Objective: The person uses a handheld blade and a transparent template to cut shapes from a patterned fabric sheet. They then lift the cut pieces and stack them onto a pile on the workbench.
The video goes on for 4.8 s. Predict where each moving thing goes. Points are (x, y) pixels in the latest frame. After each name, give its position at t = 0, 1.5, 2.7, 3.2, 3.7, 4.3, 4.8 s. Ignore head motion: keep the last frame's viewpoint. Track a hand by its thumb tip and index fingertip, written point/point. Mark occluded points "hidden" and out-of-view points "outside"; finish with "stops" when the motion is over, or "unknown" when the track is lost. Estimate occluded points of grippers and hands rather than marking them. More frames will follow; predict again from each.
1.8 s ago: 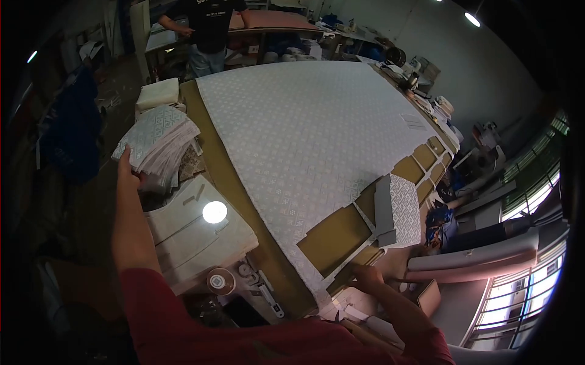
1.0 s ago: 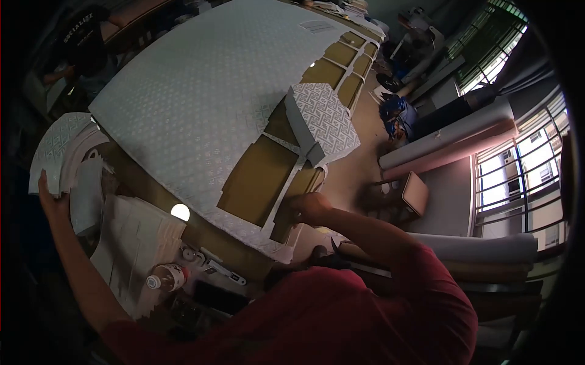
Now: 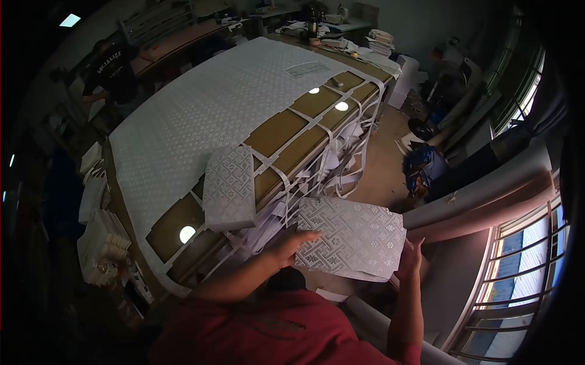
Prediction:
stack of cut patterned fabric pieces: (350, 237) (304, 105) (300, 105) (299, 109) (299, 114) (277, 124) (277, 117)
left hand: (315, 235)/(326, 229) (306, 122)/(271, 121) (309, 126)/(276, 120) (303, 130)/(266, 122) (303, 139)/(273, 128) (289, 148)/(275, 151) (257, 195)/(223, 221)
right hand: (423, 239)/(394, 228) (330, 104)/(315, 91) (324, 102)/(301, 78) (325, 109)/(313, 103) (326, 114)/(314, 104) (294, 100)/(290, 104) (233, 154)/(226, 144)

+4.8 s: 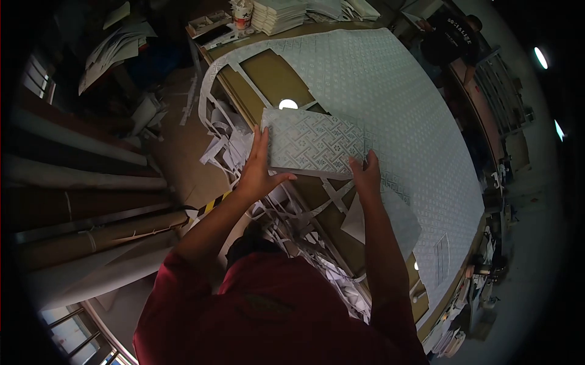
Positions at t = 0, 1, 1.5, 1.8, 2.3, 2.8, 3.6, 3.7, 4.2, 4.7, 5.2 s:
stack of cut patterned fabric pieces: (391, 219) (389, 223) (388, 223) (386, 223) (394, 259) (376, 223) (384, 217) (383, 218) (384, 221) (409, 204) (325, 130)
stack of cut patterned fabric pieces: (314, 143) (365, 166) (365, 166) (365, 166) (365, 166) (365, 166) (365, 166) (365, 166) (365, 166) (365, 166) hidden
single cut fabric piece: hidden hidden hidden hidden (361, 286) (376, 272) (328, 131) (323, 138) (314, 140) (318, 140) hidden
left hand: (291, 176)/(264, 126) (360, 217)/(354, 201) (373, 210)/(366, 206) (363, 216)/(358, 204) (353, 237)/(361, 208) (367, 276)/(380, 278) (304, 155)/(338, 140) (310, 165)/(334, 150) (300, 174)/(322, 166) (265, 152)/(292, 154) (266, 142)/(288, 124)
right hand: (351, 156)/(367, 150) (415, 246)/(415, 245) (410, 242)/(398, 237) (415, 239)/(407, 228) (400, 259)/(391, 247) (390, 258)/(390, 247) (418, 248)/(406, 233) (417, 248)/(405, 233) (418, 250)/(407, 236) (451, 235)/(443, 217) (388, 145)/(373, 137)

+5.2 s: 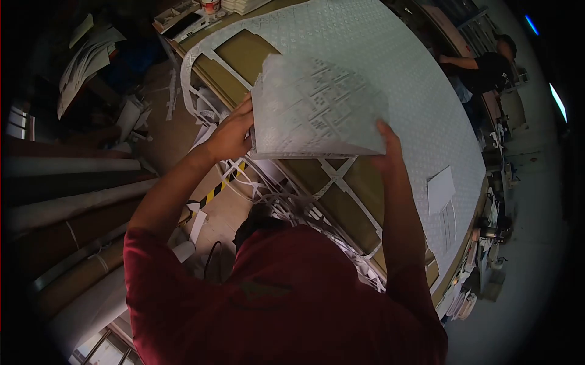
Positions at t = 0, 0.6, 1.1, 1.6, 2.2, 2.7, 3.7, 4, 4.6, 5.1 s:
stack of cut patterned fabric pieces: (317, 109) (307, 113) (308, 113) (308, 112) (312, 117) (309, 119) (297, 117) (320, 126) (334, 128) (317, 144)
single cut fabric piece: (441, 190) (441, 190) (441, 190) (441, 190) (441, 190) (441, 190) (441, 190) (442, 189) (446, 163) (353, 116)
left hand: (255, 133)/(276, 111) (243, 96)/(247, 88) (228, 81)/(254, 78) (244, 73)/(267, 71) (237, 84)/(258, 88) (236, 87)/(258, 88) (261, 83)/(261, 64) (294, 100)/(294, 94) (300, 106)/(291, 90) (286, 124)/(273, 78)
right hand: (388, 120)/(369, 111) (365, 122)/(353, 115) (367, 119)/(360, 107) (362, 114)/(373, 95) (382, 126)/(383, 110) (383, 136)/(362, 124) (434, 223)/(436, 222) (429, 204)/(436, 197) (478, 152)/(476, 149) (294, 102)/(279, 84)

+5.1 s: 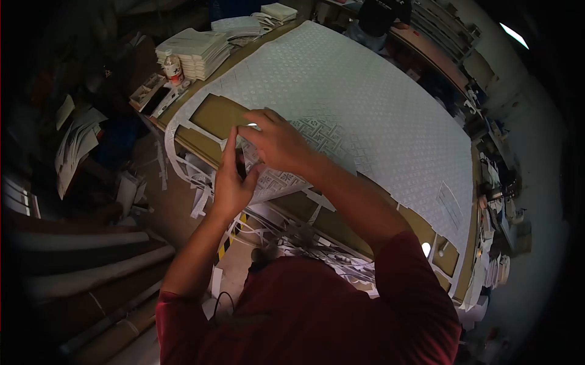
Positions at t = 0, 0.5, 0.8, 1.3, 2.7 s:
stack of cut patterned fabric pieces: (288, 178) (283, 161) (293, 165) (297, 159) (290, 170)
single cut fabric piece: (311, 146) (286, 146) (295, 153) (300, 147) (289, 160)
transparent template: (452, 207) (452, 207) (452, 207) (446, 206) (291, 155)
left hand: (259, 169)/(238, 136) (245, 173)/(241, 148) (244, 158)/(233, 134) (267, 180)/(260, 141) (264, 195)/(226, 146)
right hand: (260, 150)/(243, 140) (327, 151)/(338, 137) (334, 161)/(344, 144) (449, 216)/(458, 224) (346, 139)/(348, 130)

